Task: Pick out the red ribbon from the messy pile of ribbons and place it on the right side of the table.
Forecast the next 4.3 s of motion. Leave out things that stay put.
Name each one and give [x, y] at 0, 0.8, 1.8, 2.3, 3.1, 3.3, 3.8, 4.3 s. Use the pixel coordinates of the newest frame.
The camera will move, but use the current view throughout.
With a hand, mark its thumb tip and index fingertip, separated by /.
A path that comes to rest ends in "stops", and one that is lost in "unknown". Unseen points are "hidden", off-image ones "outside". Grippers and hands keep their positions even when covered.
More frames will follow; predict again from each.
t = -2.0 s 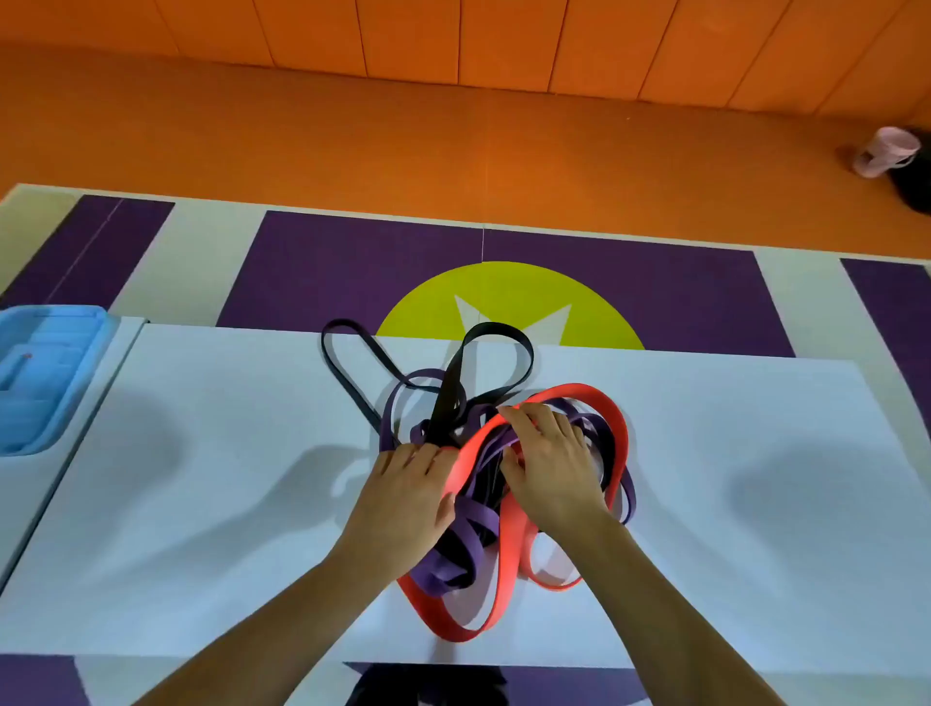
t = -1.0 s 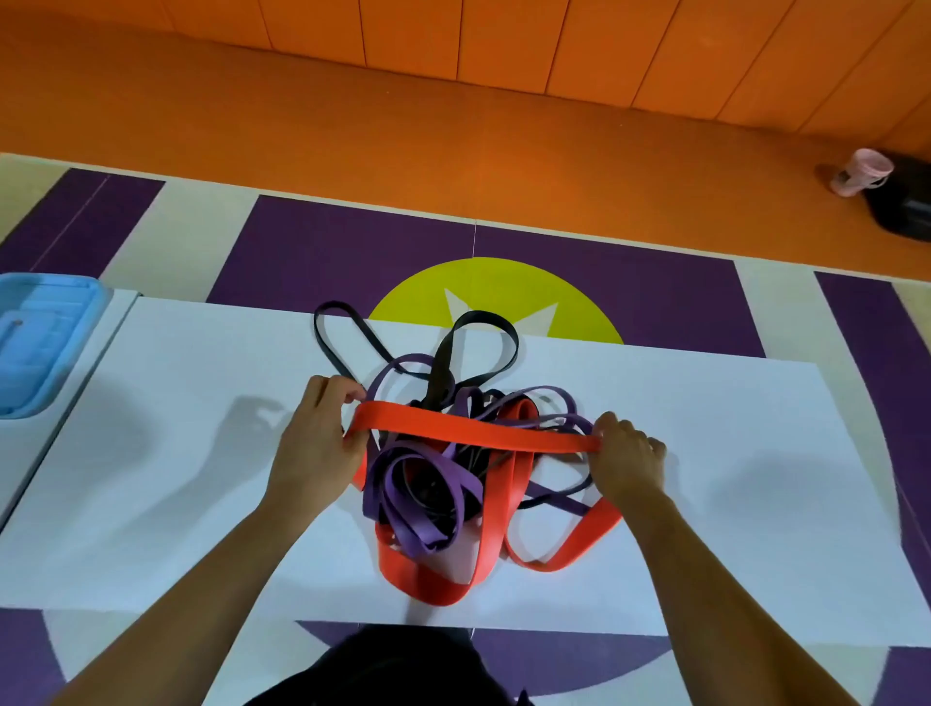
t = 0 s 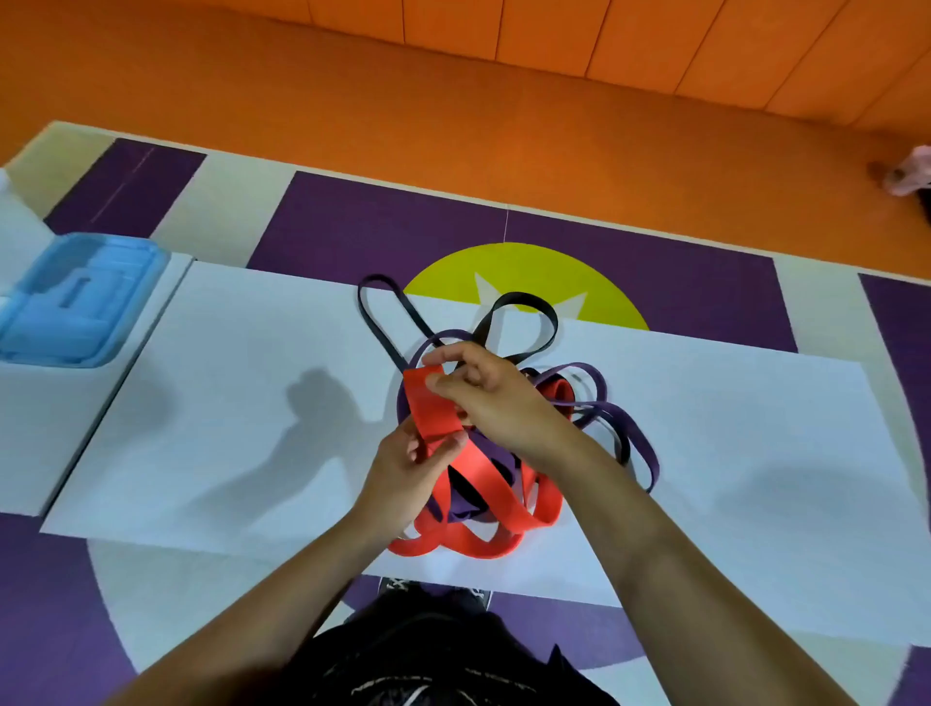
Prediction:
red ribbon: [473, 473] [410, 500] [441, 427] [456, 406] [506, 436] [506, 418] [496, 398] [486, 334]
wide purple ribbon: [473, 473] [463, 429] [444, 457] stops
left hand: [460, 437]/[461, 430] [378, 472]/[364, 504] [452, 339]/[458, 359] [387, 271]/[399, 280] [432, 378]/[442, 310] [523, 404]/[498, 291] [498, 298]/[498, 275] [441, 185]/[442, 172]
right hand: [430, 378]/[424, 364] [513, 409]/[511, 382] [467, 426]/[439, 475] [549, 364]/[538, 437] [474, 347]/[487, 320] [483, 307]/[503, 280] [504, 236]/[501, 229] [501, 369]/[476, 392]

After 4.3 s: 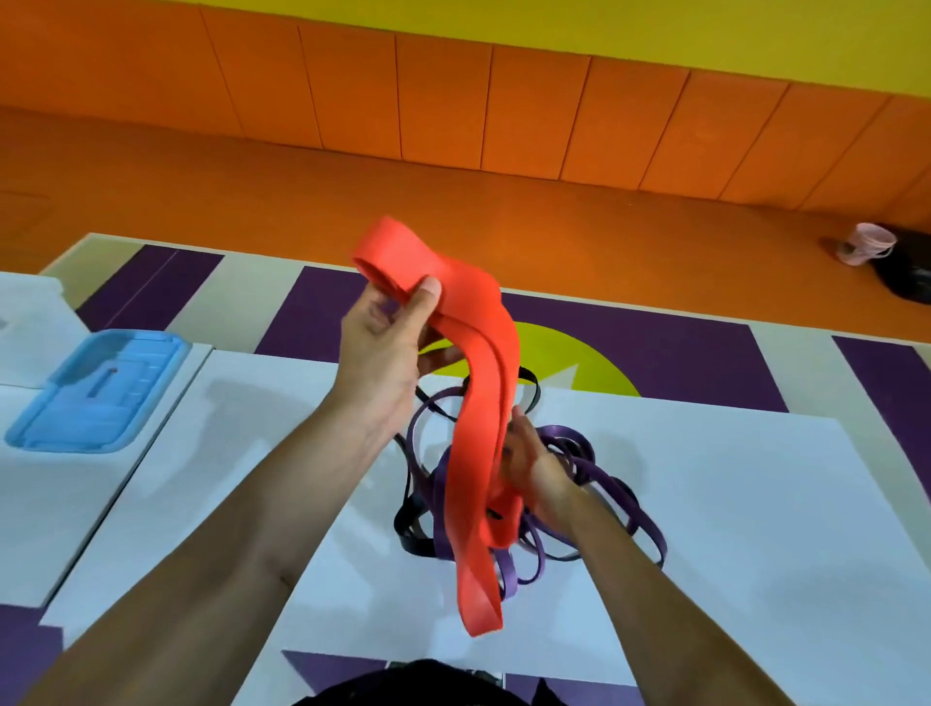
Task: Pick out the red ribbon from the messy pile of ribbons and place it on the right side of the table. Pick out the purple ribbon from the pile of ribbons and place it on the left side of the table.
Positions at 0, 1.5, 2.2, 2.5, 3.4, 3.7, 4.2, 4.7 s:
red ribbon: [477, 400] [521, 419] [672, 503] [773, 492] [785, 525] [794, 521] stops
wide purple ribbon: [444, 502] [444, 502] [444, 502] [444, 502] [444, 502] [444, 502] [444, 502] [570, 449]
left hand: [436, 285]/[436, 275] [502, 458]/[543, 413] [683, 533]/[689, 530] [753, 552]/[781, 519] [753, 547]/[754, 539] [707, 536]/[706, 530] [541, 517]/[557, 482] [481, 521]/[486, 483]
right hand: [494, 433]/[473, 457] [550, 390]/[548, 405] [704, 522]/[727, 491] [800, 519]/[834, 493] [790, 571]/[850, 531] [744, 555]/[767, 526] [598, 505]/[601, 473] [553, 465]/[561, 449]

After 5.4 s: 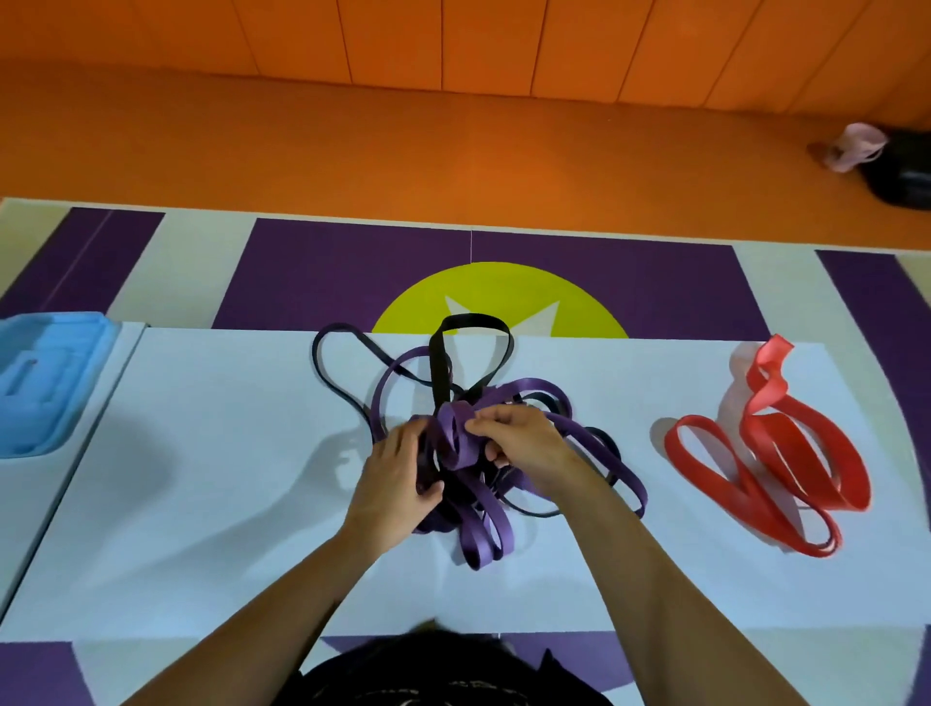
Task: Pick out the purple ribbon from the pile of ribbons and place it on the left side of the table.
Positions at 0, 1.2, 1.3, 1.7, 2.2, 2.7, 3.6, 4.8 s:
wide purple ribbon: [465, 466] [388, 394] [393, 392] [388, 396] [388, 383] [411, 444] [357, 385] [389, 382]
left hand: [443, 486]/[428, 424] [327, 344]/[325, 343] [325, 339]/[322, 340] [308, 368]/[301, 376] [316, 391]/[320, 413] [401, 412]/[417, 377] [353, 386]/[345, 393] [342, 377]/[338, 386]
right hand: [468, 425]/[467, 427] [480, 491]/[480, 473] [480, 493]/[479, 473] [461, 398]/[468, 422] [393, 363]/[386, 341] [399, 431]/[396, 413] [457, 376]/[493, 427] [371, 379]/[344, 321]

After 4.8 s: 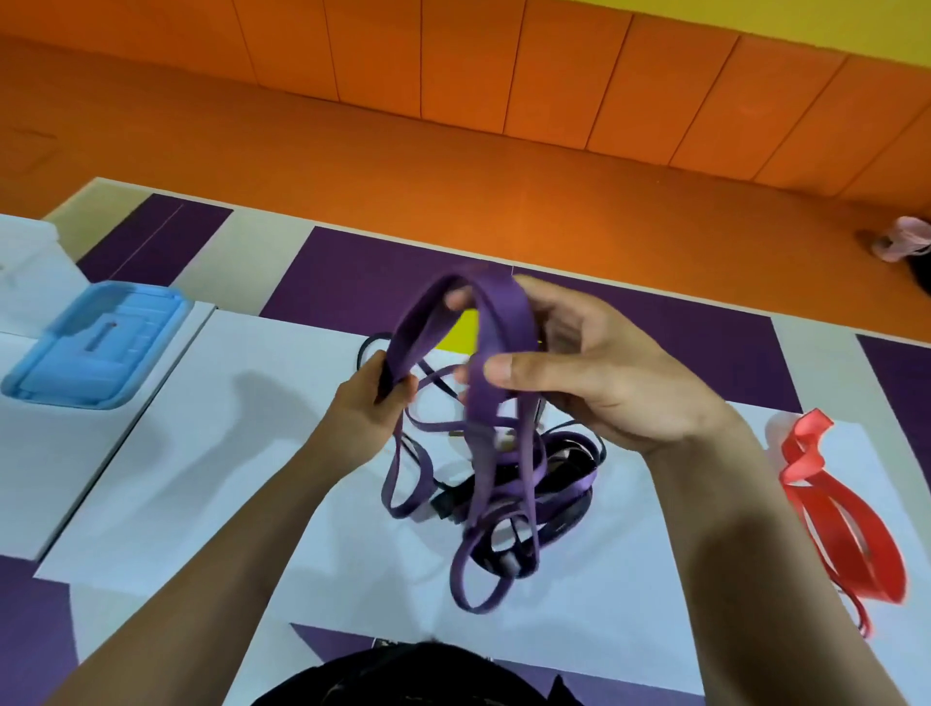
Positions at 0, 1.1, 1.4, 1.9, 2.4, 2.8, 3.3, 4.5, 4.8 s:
wide purple ribbon: [465, 386] [424, 439] [416, 461] [372, 484] [341, 477] [346, 435] [218, 394] [100, 407] [112, 414]
narrow purple ribbon: [524, 473] [524, 473] [524, 473] [524, 473] [519, 450] [513, 458] stops
black ribbon: [516, 480] [516, 480] [516, 480] [494, 470] [497, 436] [514, 473] stops
left hand: [415, 376]/[406, 384] [407, 442]/[430, 414] [426, 443]/[429, 432] [361, 456]/[357, 478] [331, 443]/[312, 460] [335, 385]/[342, 412] [140, 322]/[168, 330] [176, 425]/[23, 374] [137, 430]/[87, 401]
right hand: [485, 372]/[463, 320] [422, 372]/[427, 395] [407, 411]/[424, 434] [489, 544]/[461, 513] [569, 481]/[560, 467] [452, 452]/[454, 412] [327, 459]/[315, 441] [84, 414]/[61, 415] [103, 380]/[129, 358]

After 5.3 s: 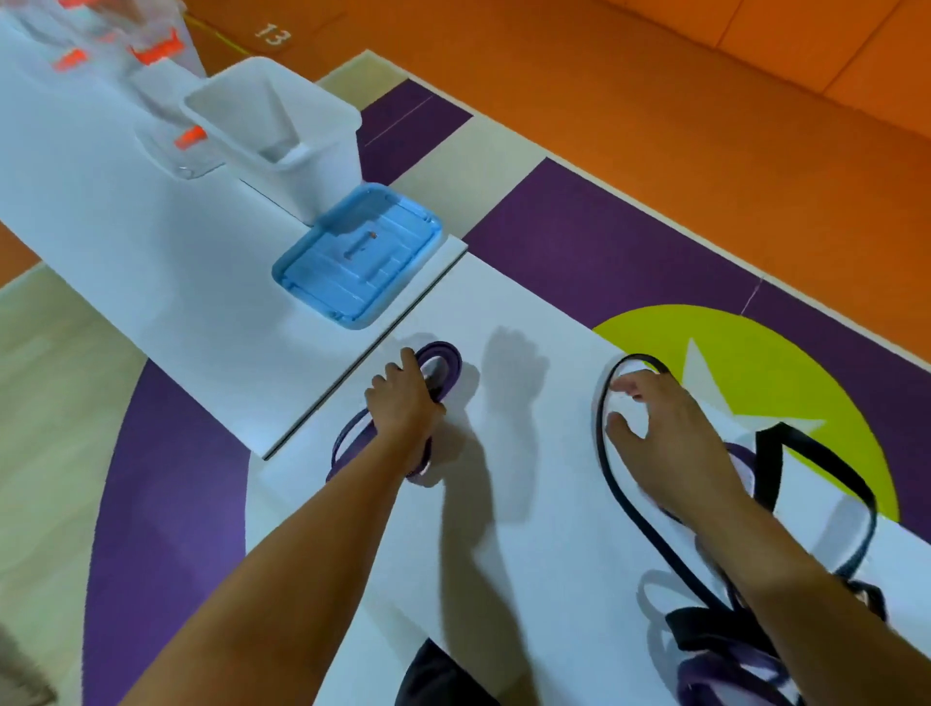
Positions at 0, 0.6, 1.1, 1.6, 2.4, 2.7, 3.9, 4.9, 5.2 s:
narrow purple ribbon: [735, 582] [735, 582] [735, 582] [755, 603] [829, 659] [897, 695] [730, 501] [902, 498] [896, 473]
left hand: [445, 409]/[411, 361] [505, 484]/[505, 437] [678, 654]/[717, 620] outside/[724, 700] outside outside outside outside outside
right hand: [612, 419]/[611, 394] [697, 584]/[690, 547] outside outside outside outside [738, 703]/[738, 703] outside outside

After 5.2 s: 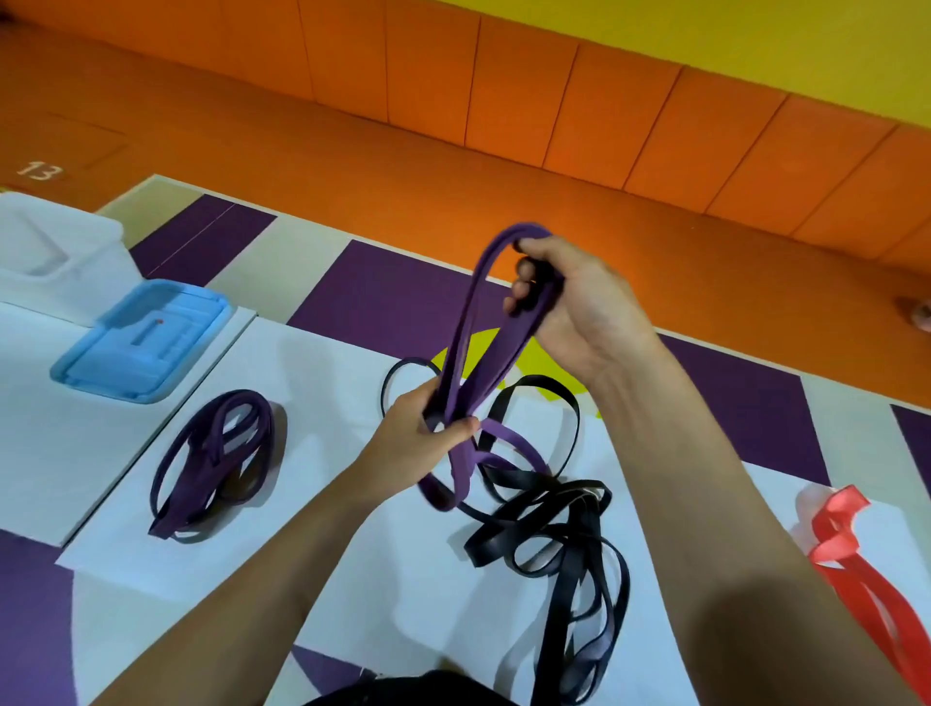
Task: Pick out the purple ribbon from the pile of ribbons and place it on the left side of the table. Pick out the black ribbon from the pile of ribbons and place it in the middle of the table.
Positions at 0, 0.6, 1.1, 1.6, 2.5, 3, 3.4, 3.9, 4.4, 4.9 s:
narrow purple ribbon: [480, 357] [395, 433] [331, 468] [226, 442] [272, 476] [274, 488] stops
black ribbon: [553, 524] [553, 524] [553, 524] [553, 524] [553, 524] [553, 524] [551, 513] [527, 525] [544, 518] [552, 520]
left hand: [473, 420]/[474, 410] [366, 399]/[395, 379] [271, 403]/[292, 387] [135, 397]/[145, 374] [285, 483]/[273, 451] [434, 541]/[442, 515] [511, 574]/[516, 546] [479, 601]/[487, 575] [397, 547]/[400, 538] [411, 548]/[411, 503]
right hand: [515, 253]/[518, 253] [402, 483]/[444, 368] [428, 492]/[437, 511] [277, 428]/[278, 447] [353, 496]/[348, 465] [501, 557]/[508, 523] [578, 620]/[594, 581] [506, 523]/[518, 473] [612, 488]/[614, 483] [685, 473]/[690, 470]

